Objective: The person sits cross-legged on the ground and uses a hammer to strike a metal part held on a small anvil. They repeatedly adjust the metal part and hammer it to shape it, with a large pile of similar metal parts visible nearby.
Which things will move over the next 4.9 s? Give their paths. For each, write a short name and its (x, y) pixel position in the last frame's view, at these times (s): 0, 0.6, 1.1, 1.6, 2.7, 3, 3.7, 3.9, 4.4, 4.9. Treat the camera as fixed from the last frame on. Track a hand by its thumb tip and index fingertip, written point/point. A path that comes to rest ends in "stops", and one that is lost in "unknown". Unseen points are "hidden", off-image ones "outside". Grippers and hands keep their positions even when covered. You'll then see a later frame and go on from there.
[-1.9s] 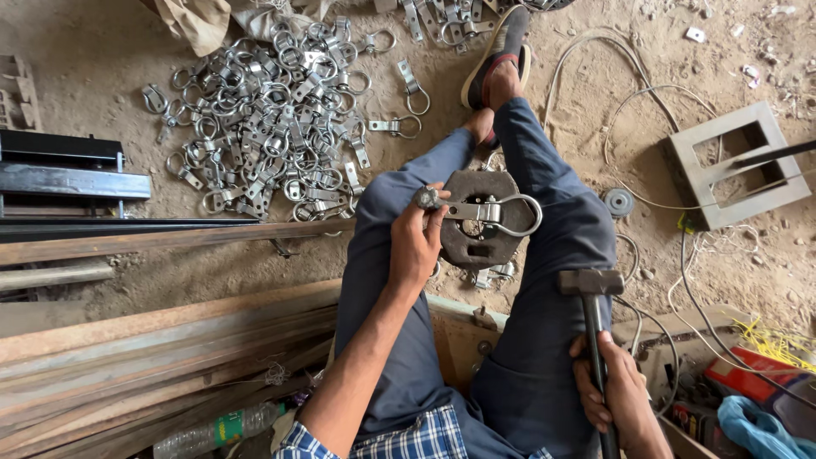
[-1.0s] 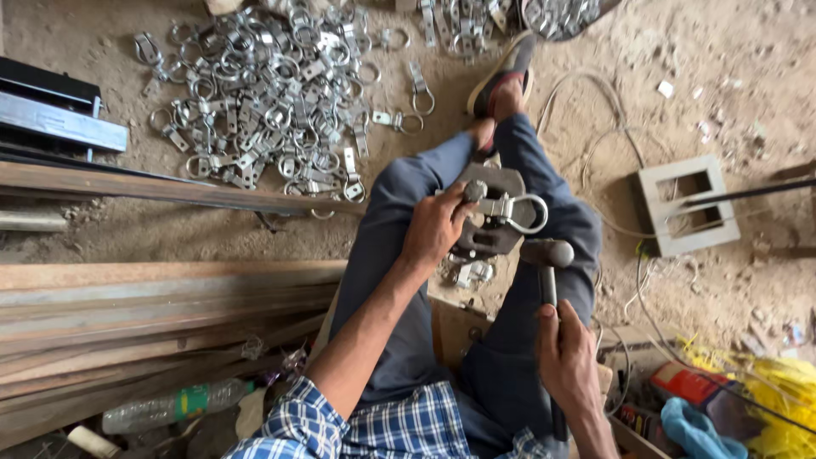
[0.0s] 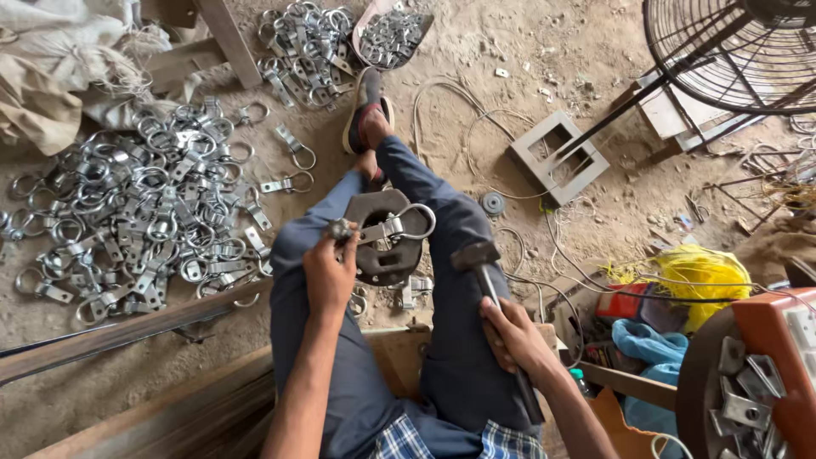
hammer: (493, 303) (485, 296) (484, 291) (482, 288) (485, 280) (484, 283) (483, 286) (479, 281) (543, 246) (492, 250)
steel punch: (339, 233) (307, 240) (319, 240) (304, 219) (334, 173) (315, 246) (336, 243) (344, 235) (364, 238) (337, 229)
left hand: (357, 231)/(353, 224) (323, 233)/(326, 225) (337, 235)/(339, 230) (323, 217)/(332, 216) (348, 185)/(347, 180) (332, 245)/(331, 239) (350, 243)/(342, 234) (353, 240)/(346, 230) (363, 247)/(351, 228) (349, 234)/(342, 230)
right hand: (486, 298)/(488, 320) (478, 304)/(480, 319) (481, 297)/(481, 314) (473, 303)/(476, 312) (478, 289)/(474, 300) (478, 292)/(473, 304) (478, 293)/(472, 308) (489, 276)/(471, 302) (492, 262)/(479, 262) (498, 257)/(489, 278)

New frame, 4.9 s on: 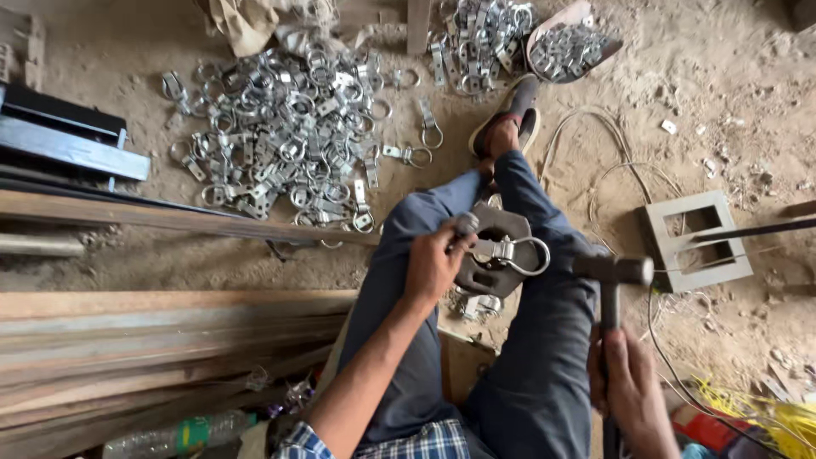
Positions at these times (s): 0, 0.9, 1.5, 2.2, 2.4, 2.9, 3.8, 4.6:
hammer: (611, 324) (603, 346) (663, 328) (568, 379) (590, 369) (588, 366) (504, 316) (576, 372)
steel punch: (464, 228) (453, 229) (475, 240) (437, 235) (442, 244) (451, 249) (455, 253) hidden
metal strap bracket with ring: (504, 251) (500, 253) (497, 258) (497, 259) (509, 255) (506, 257) (517, 263) (518, 250)
left hand: (474, 238)/(468, 231) (468, 234)/(462, 225) (471, 247)/(469, 230) (457, 239)/(453, 234) (463, 249)/(459, 240) (470, 254)/(465, 243) (474, 262)/(475, 245) (472, 371)/(473, 381)
right hand: (617, 335)/(593, 349) (614, 348)/(582, 355) (626, 350)/(600, 336) (582, 383)/(549, 386) (602, 377)/(568, 376) (600, 374)/(565, 378) (510, 332)/(515, 332) (589, 380)/(559, 391)

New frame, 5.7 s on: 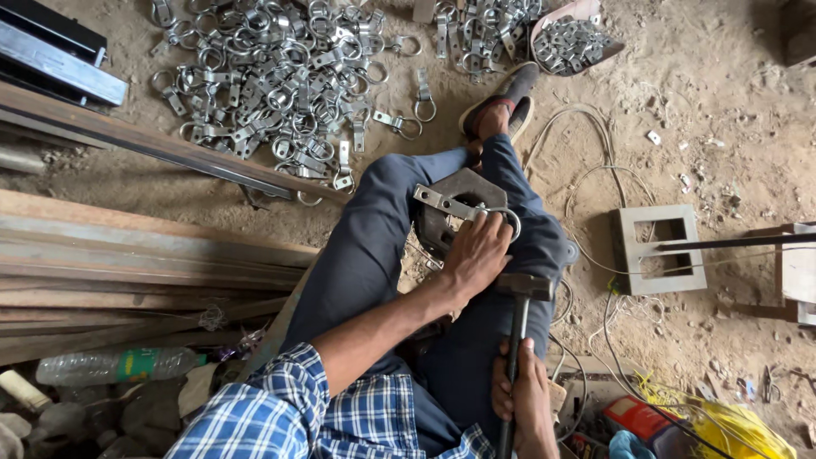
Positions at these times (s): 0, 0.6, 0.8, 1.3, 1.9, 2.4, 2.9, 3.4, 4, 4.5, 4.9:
hammer: (518, 334) (517, 333) (519, 327) (531, 289) (525, 264) (534, 309) (539, 305) (540, 305) stops
metal strap bracket with ring: (472, 213) (474, 186) (446, 207) (444, 204) (428, 212) (440, 218) (445, 214) (439, 214) (416, 215) (410, 203) (462, 211)
left hand: (505, 251)/(501, 231) (442, 166)/(444, 157) (421, 193)/(418, 196) (417, 196)/(418, 201) (413, 203)/(409, 204) (410, 229)/(421, 223) (404, 222)/(414, 222) (398, 211)/(407, 213) (388, 196)/(378, 207) (383, 191)/(373, 200) (433, 181)/(433, 185)
right hand: (531, 341)/(500, 351) (532, 337)/(501, 341) (531, 332)/(500, 344) (526, 302)/(508, 316) (529, 267)/(511, 280) (538, 313)/(515, 325) (545, 309)/(519, 318) (548, 311)/(522, 321) stops

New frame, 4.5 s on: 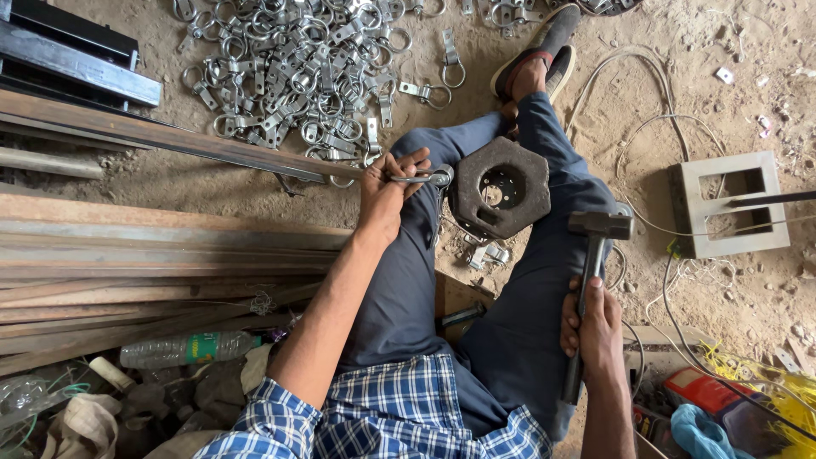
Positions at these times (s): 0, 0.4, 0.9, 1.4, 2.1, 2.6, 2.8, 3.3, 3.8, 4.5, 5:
hammer: (592, 270) (589, 272) (587, 279) (571, 262) (559, 229) (540, 246) (574, 275) (574, 282) (566, 285) stops
metal strap bracket with ring: (439, 176) (493, 180) (474, 189) (476, 197) (478, 190) (477, 192) (477, 191) (478, 195) (480, 199) (480, 191) (480, 189)
left hand: (411, 166)/(401, 175) (461, 150)/(461, 154) (441, 188)/(451, 179) (441, 191)/(452, 185) (444, 183)/(452, 185) (444, 188)/(451, 187) (445, 185)/(451, 188) (466, 198)/(440, 194) (460, 171)/(456, 166) (444, 202)/(438, 192) (452, 192)/(449, 186)
right hand: (599, 279)/(568, 289) (597, 277)/(566, 288) (597, 280)/(565, 291) (573, 269)/(552, 289) (552, 237)/(536, 249) (535, 248)/(518, 264) (573, 289)/(553, 297) (573, 287)/(549, 293) (543, 291)/(560, 279) (550, 286)/(556, 276) (554, 285)/(555, 278)

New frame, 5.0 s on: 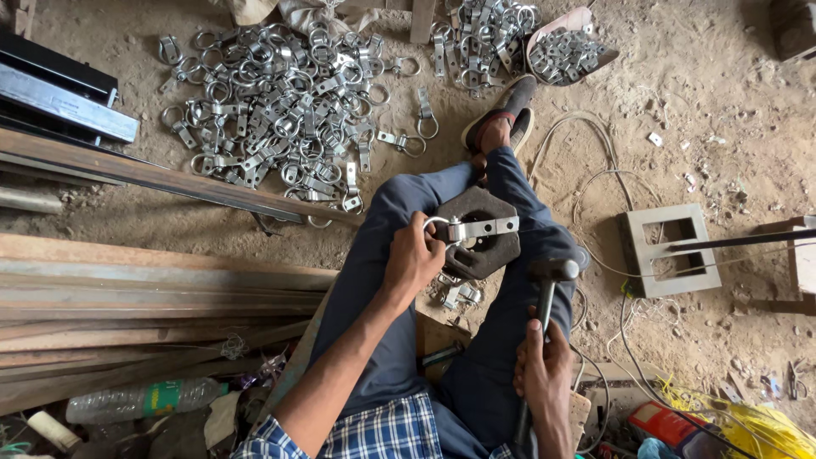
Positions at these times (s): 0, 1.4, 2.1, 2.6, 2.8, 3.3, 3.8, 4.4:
hammer: (542, 319) (539, 297) (537, 315) (543, 314) (543, 317) (542, 312) (544, 311) (549, 309)
left hand: (434, 234)/(430, 228) (436, 228)/(434, 224) (470, 251)/(464, 213) (466, 254)/(463, 222) (461, 256)/(465, 216) (467, 248)/(457, 219) (464, 253)/(463, 219) (446, 246)/(469, 220)
right hand: (533, 322)/(532, 314) (532, 314)/(559, 273) (548, 330)/(546, 300) (553, 329)/(553, 299) (554, 327)/(553, 300) (547, 321)/(550, 294) (551, 321)/(554, 293) (559, 321)/(558, 291)

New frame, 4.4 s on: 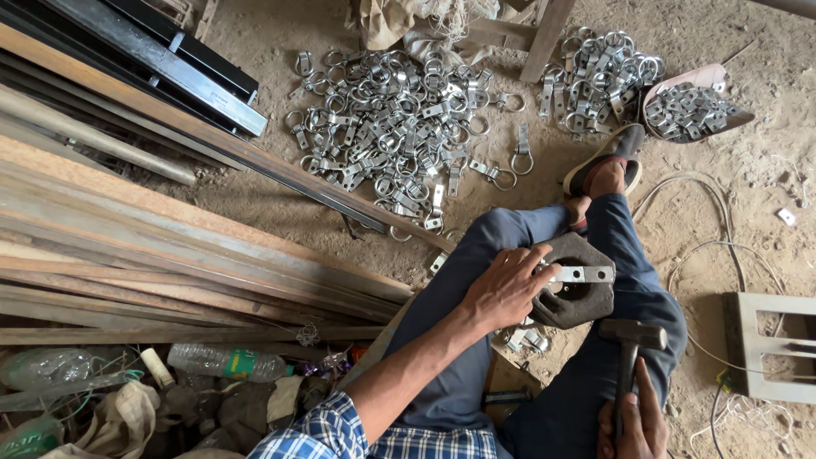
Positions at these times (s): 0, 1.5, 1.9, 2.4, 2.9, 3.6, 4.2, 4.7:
hammer: (625, 380) (612, 384) (655, 340) (627, 329) (597, 340) (627, 389) (633, 360) (614, 359)
metal strap bracket with ring: (560, 274) (537, 271) (540, 282) (544, 285) (537, 285) (540, 262) (541, 274) (539, 279)
left hand: (524, 287)/(554, 266) (524, 296)/(529, 253) (520, 302)/(527, 261) (524, 303)/(533, 261) (521, 306)/(529, 258) (525, 254)/(527, 242) (528, 291)/(529, 258) (526, 291)/(527, 257)
right hand: (635, 395)/(639, 364) (605, 397)/(622, 370) (636, 364)/(687, 329) (611, 340)/(651, 307) (584, 345)/(615, 317) (624, 397)/(650, 370) (612, 377)/(662, 351) (601, 359)/(638, 330)

